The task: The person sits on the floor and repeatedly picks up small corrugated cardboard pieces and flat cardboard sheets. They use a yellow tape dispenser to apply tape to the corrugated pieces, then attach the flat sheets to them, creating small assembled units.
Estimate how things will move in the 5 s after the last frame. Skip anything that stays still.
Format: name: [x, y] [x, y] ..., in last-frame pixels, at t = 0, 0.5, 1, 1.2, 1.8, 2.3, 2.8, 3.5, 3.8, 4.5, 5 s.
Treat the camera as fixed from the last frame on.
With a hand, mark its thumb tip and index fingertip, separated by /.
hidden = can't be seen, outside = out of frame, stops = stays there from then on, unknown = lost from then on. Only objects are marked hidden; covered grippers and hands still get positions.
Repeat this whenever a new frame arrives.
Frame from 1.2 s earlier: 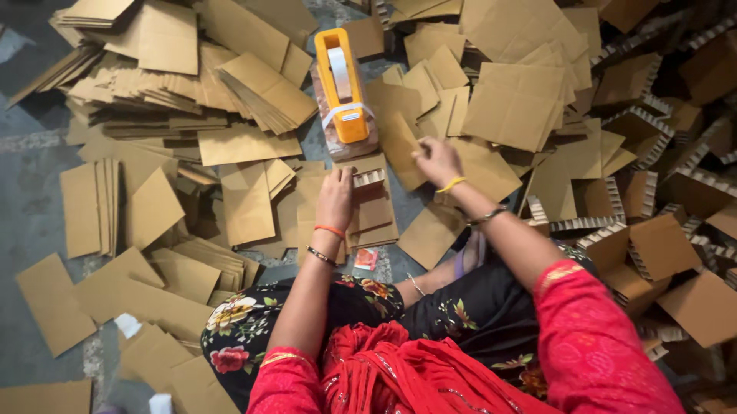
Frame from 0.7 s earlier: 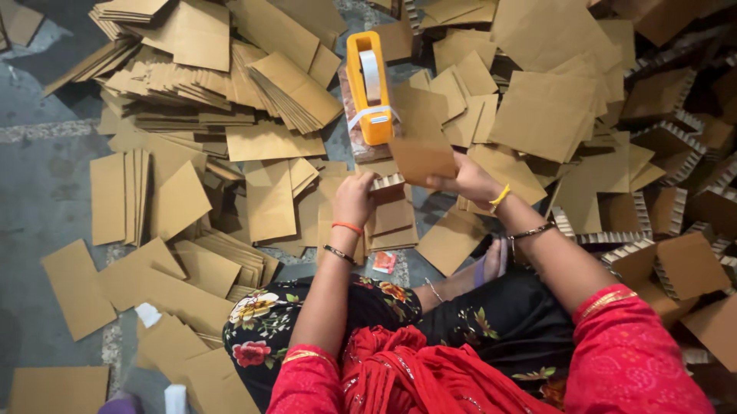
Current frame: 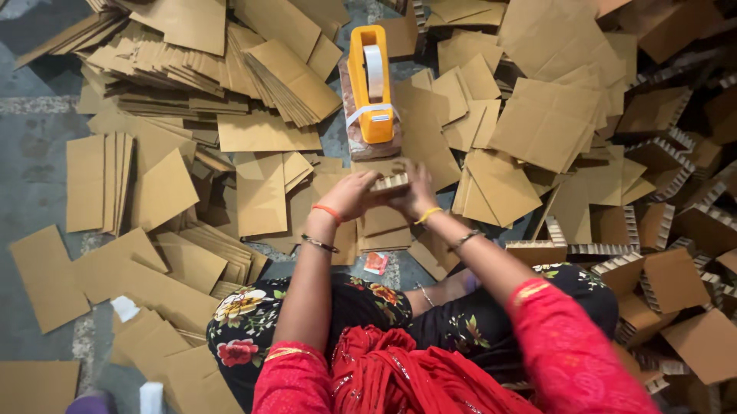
L-shaped honeycomb cardboard piece: [387, 190] [390, 182] [395, 171] [399, 168] [396, 168] [405, 172] [376, 129] [389, 160] [396, 166] stops
flat tan cardboard sheet: [386, 171] [390, 163] hidden hidden hidden [404, 157] hidden hidden hidden hidden hidden
left hand: [367, 200]/[382, 178] [376, 185]/[379, 170] [374, 167]/[386, 153] [379, 161]/[387, 151] [378, 160]/[387, 148] [392, 175]/[399, 161] [360, 148]/[338, 146] [376, 165]/[379, 148] [378, 162]/[387, 150] [382, 161]/[390, 146] [379, 157]/[390, 145]
right hand: [383, 202]/[401, 164] [379, 189]/[392, 161] [396, 121]/[406, 130] [402, 171]/[402, 182] [390, 128]/[390, 125] [407, 151]/[406, 151] [419, 132]/[401, 122] [397, 151]/[401, 133] [396, 84]/[399, 91] [400, 166]/[411, 174] [396, 117]/[399, 119]

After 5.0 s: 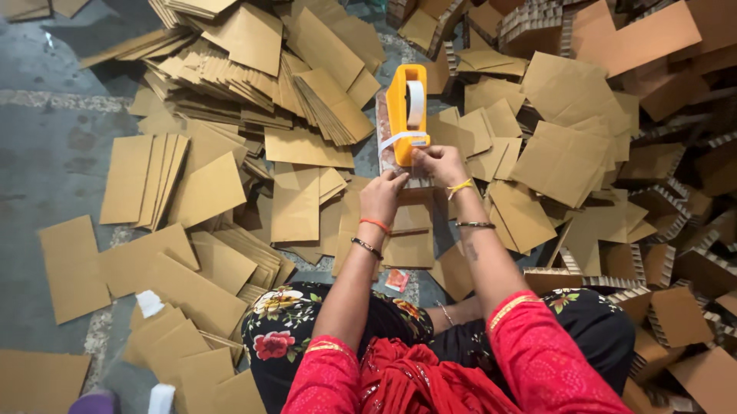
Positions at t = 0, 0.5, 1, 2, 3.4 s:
L-shaped honeycomb cardboard piece: [415, 193] [426, 206] [403, 194] [406, 199] [466, 214]
flat tan cardboard sheet: hidden [427, 192] hidden hidden [474, 205]
left hand: [398, 186]/[409, 177] [414, 206]/[429, 198] [398, 197]/[411, 164] [395, 200]/[401, 182] [447, 224]/[457, 204]
right hand: [415, 153]/[416, 155] [431, 190]/[434, 179] [410, 195]/[407, 178] [416, 187]/[417, 198] [472, 199]/[456, 200]

